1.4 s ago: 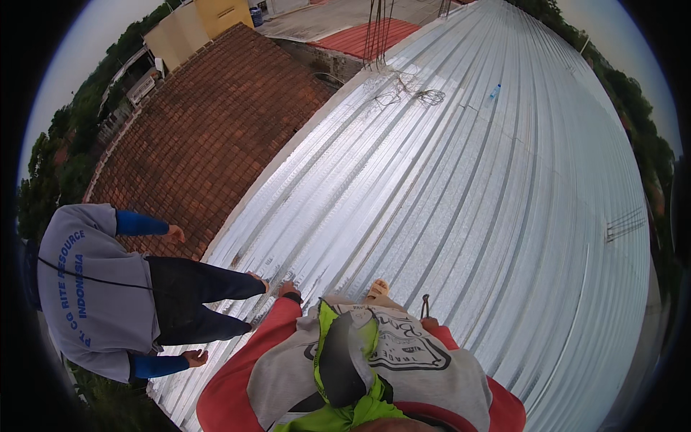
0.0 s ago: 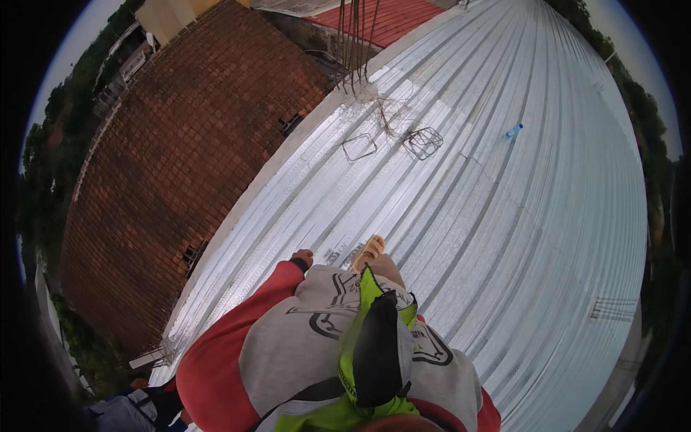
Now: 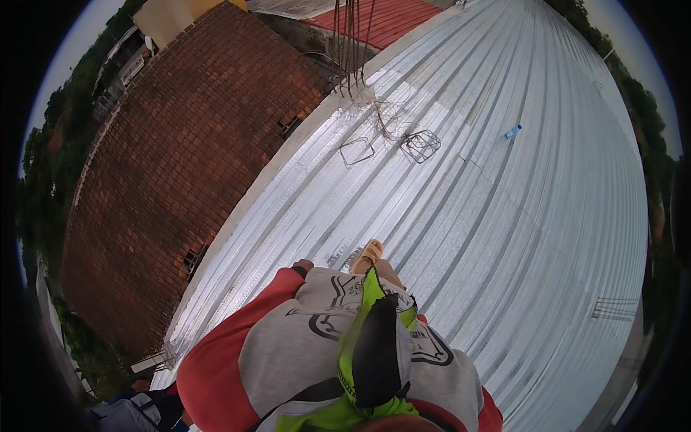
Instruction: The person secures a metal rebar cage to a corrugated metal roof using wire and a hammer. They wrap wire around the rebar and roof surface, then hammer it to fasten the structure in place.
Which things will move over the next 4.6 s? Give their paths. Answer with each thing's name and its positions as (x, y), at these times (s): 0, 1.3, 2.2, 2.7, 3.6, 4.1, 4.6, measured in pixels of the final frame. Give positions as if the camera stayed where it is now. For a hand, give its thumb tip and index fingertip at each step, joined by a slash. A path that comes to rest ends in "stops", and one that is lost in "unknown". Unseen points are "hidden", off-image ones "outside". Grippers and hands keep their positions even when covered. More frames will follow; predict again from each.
long metal pincers: hidden hidden (478, 49) (427, 49) (391, 62) (396, 70) (386, 62)
left hand: (311, 258)/(311, 255) (417, 103)/(416, 104) (456, 115)/(451, 116) (429, 96)/(426, 99) (402, 97)/(396, 97) (395, 117)/(391, 121) (404, 119)/(399, 121)
right hand: (407, 318)/(406, 320) (496, 158)/(496, 159) (480, 53)/(481, 53) (434, 51)/(435, 52) (400, 63)/(397, 63) (406, 69)/(399, 67) (395, 64)/(390, 62)

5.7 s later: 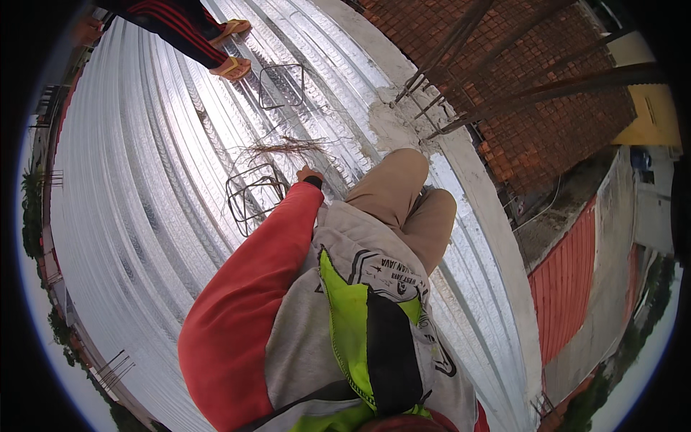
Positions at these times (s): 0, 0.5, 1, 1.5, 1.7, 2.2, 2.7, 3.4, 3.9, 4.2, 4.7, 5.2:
bundle of thin tie wires: (285, 148) (285, 148) (285, 148) (285, 148) (285, 148) (285, 148) (285, 148) (285, 148) (285, 148) (285, 148) (286, 149) (296, 169)
short bent piece of tie wire: hidden hidden hidden (206, 171) (166, 134) (284, 66) (338, 131) (215, 206) hidden hidden hidden hidden
left hand: (314, 173)/(308, 168) (316, 169)/(310, 171) (298, 178)/(296, 179) (230, 170)/(234, 170) (177, 135)/(180, 130) (265, 101)/(276, 102) (327, 147)/(334, 134) (240, 198)/(221, 193) (305, 113)/(307, 110) (306, 125)/(306, 119) (292, 131)/(295, 129) (286, 168)/(293, 158)
right hand: (416, 291)/(421, 286) (418, 281)/(422, 278) (439, 246)/(440, 242) (496, 159)/(496, 148) (502, 132)/(498, 120) (422, 153)/(416, 140) (356, 132)/(339, 122) (384, 197)/(384, 183) (401, 213)/(402, 204) (404, 215)/(406, 208) (401, 167)/(400, 160) (310, 169)/(314, 175)

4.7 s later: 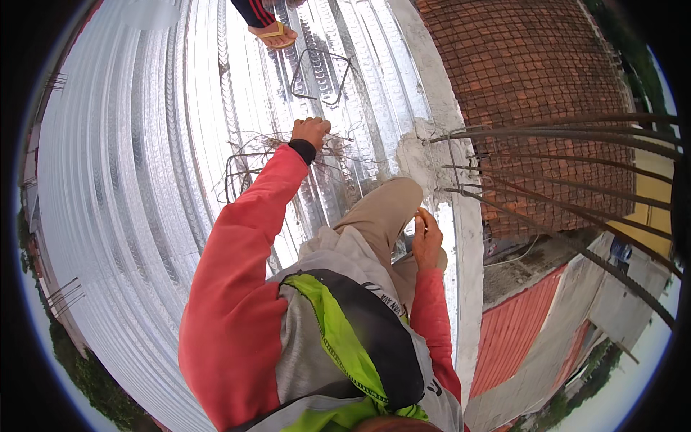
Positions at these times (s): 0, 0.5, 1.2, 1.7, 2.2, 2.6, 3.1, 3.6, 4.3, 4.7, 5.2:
bundle of thin tie wires: (308, 147) (316, 179) (318, 152) (325, 158) stops
long strand of tie wire: hidden (327, 192) (376, 170) (369, 182) (377, 205) (410, 219) (453, 274) (438, 244) (411, 233) (460, 236) (461, 203)
left hand: (322, 133)/(326, 132) (307, 179)/(319, 173) (299, 177)/(306, 167) (273, 130)/(296, 131) (269, 135)/(283, 133) (288, 139)/(311, 142) (452, 277)/(438, 284) (433, 233)/(434, 224) (426, 211)/(423, 214) (434, 205)/(431, 206) (455, 176)/(471, 179)
right hand: (419, 220)/(419, 211) (334, 193)/(334, 197) (443, 204)/(433, 190) (450, 257)/(441, 243) (481, 293)/(472, 278) (475, 273)/(469, 269) (476, 298)/(480, 281) (434, 261)/(424, 256) (410, 253)/(409, 244) (448, 258)/(451, 252) (452, 222)/(457, 214)

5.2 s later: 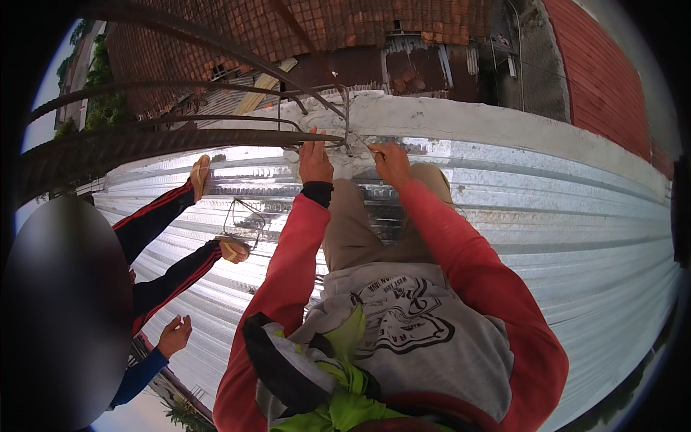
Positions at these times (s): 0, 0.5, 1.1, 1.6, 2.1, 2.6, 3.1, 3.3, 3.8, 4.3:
long strand of tie wire: (354, 144) (345, 141) (337, 150) (353, 152) (362, 145) (354, 140) (358, 141) (361, 137) (354, 141) (360, 141)
left hand: (321, 151)/(325, 133) (326, 142)/(327, 140) (334, 168)/(336, 169) (362, 165)/(364, 166) (380, 156)/(381, 149) (351, 154)/(350, 141) (368, 148)/(373, 126) (363, 142)/(369, 128) (354, 143)/(353, 140) (358, 149)/(360, 141)
right hand: (377, 155)/(370, 147) (361, 143)/(355, 137) (347, 137)/(341, 135) (353, 138)/(346, 135) (365, 143)/(355, 127) (359, 135)/(360, 130) (355, 138)/(357, 131) (358, 137)/(360, 131) (362, 138)/(358, 134) (369, 146)/(368, 140)

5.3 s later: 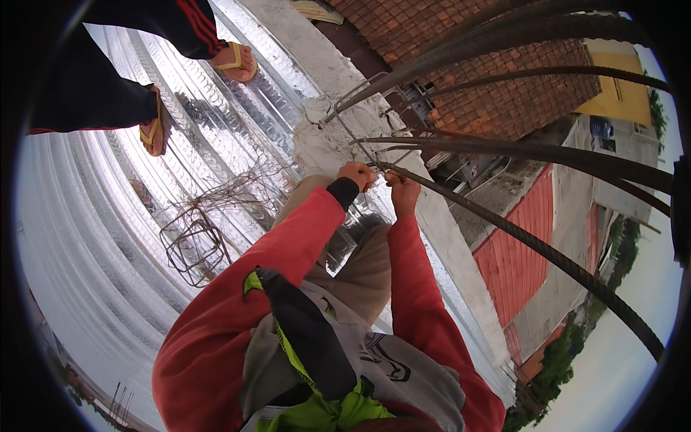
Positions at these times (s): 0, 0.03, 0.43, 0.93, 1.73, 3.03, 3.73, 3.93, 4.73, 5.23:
long metal pincers: hidden hidden hidden hidden (353, 290) (410, 219) (381, 192) (377, 190) (372, 192) (381, 202)
long strand of tie wire: (380, 171) (381, 169) (380, 171) (379, 190) (365, 209) (378, 204) (373, 206) (376, 199) (375, 182) (381, 171)
left hand: (374, 175)/(372, 178) (378, 175)/(376, 179) (380, 169)/(378, 172) (380, 160)/(370, 163) (367, 233)/(367, 228) (368, 239)/(372, 233) (351, 235)/(359, 230) (365, 238)/(371, 234) (361, 208)/(357, 206) (368, 190)/(362, 193)
right hand: (389, 174)/(391, 173) (389, 174)/(390, 173) (392, 183)/(381, 186) (376, 227)/(373, 222) (366, 296)/(374, 299) (403, 239)/(406, 226) (374, 213)/(393, 198) (367, 209)/(389, 196) (359, 207)/(364, 209) (378, 214)/(364, 217)

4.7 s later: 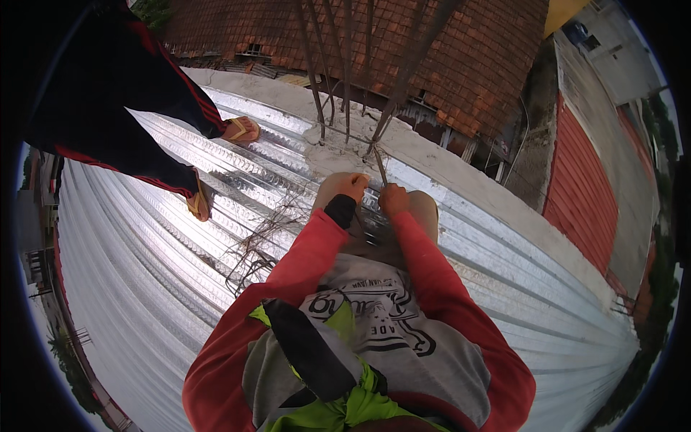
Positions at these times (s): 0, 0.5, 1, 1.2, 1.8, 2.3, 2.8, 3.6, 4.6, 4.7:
long metal pincers: (382, 173) (387, 170) (393, 169) (403, 162) (389, 179) (404, 162) (391, 180) (396, 178) (392, 181) (387, 184)
long strand of tie wire: (369, 154) (374, 148) stops
left hand: (369, 178)/(369, 182) (376, 171)/(378, 179) (396, 165)/(403, 168) (406, 153)/(416, 158) (392, 162)/(393, 174) (400, 148)/(406, 159) (393, 164)/(394, 176) (395, 163)/(397, 173) (391, 160)/(393, 171) (385, 160)/(391, 168)
right hand: (380, 190)/(386, 192) (390, 181)/(384, 192) (410, 194)/(418, 179) (428, 173)/(428, 164) (394, 198)/(389, 201) (429, 180)/(431, 176) (399, 196)/(394, 206) (412, 187)/(407, 197) (403, 190)/(391, 193) (393, 202)/(382, 204)

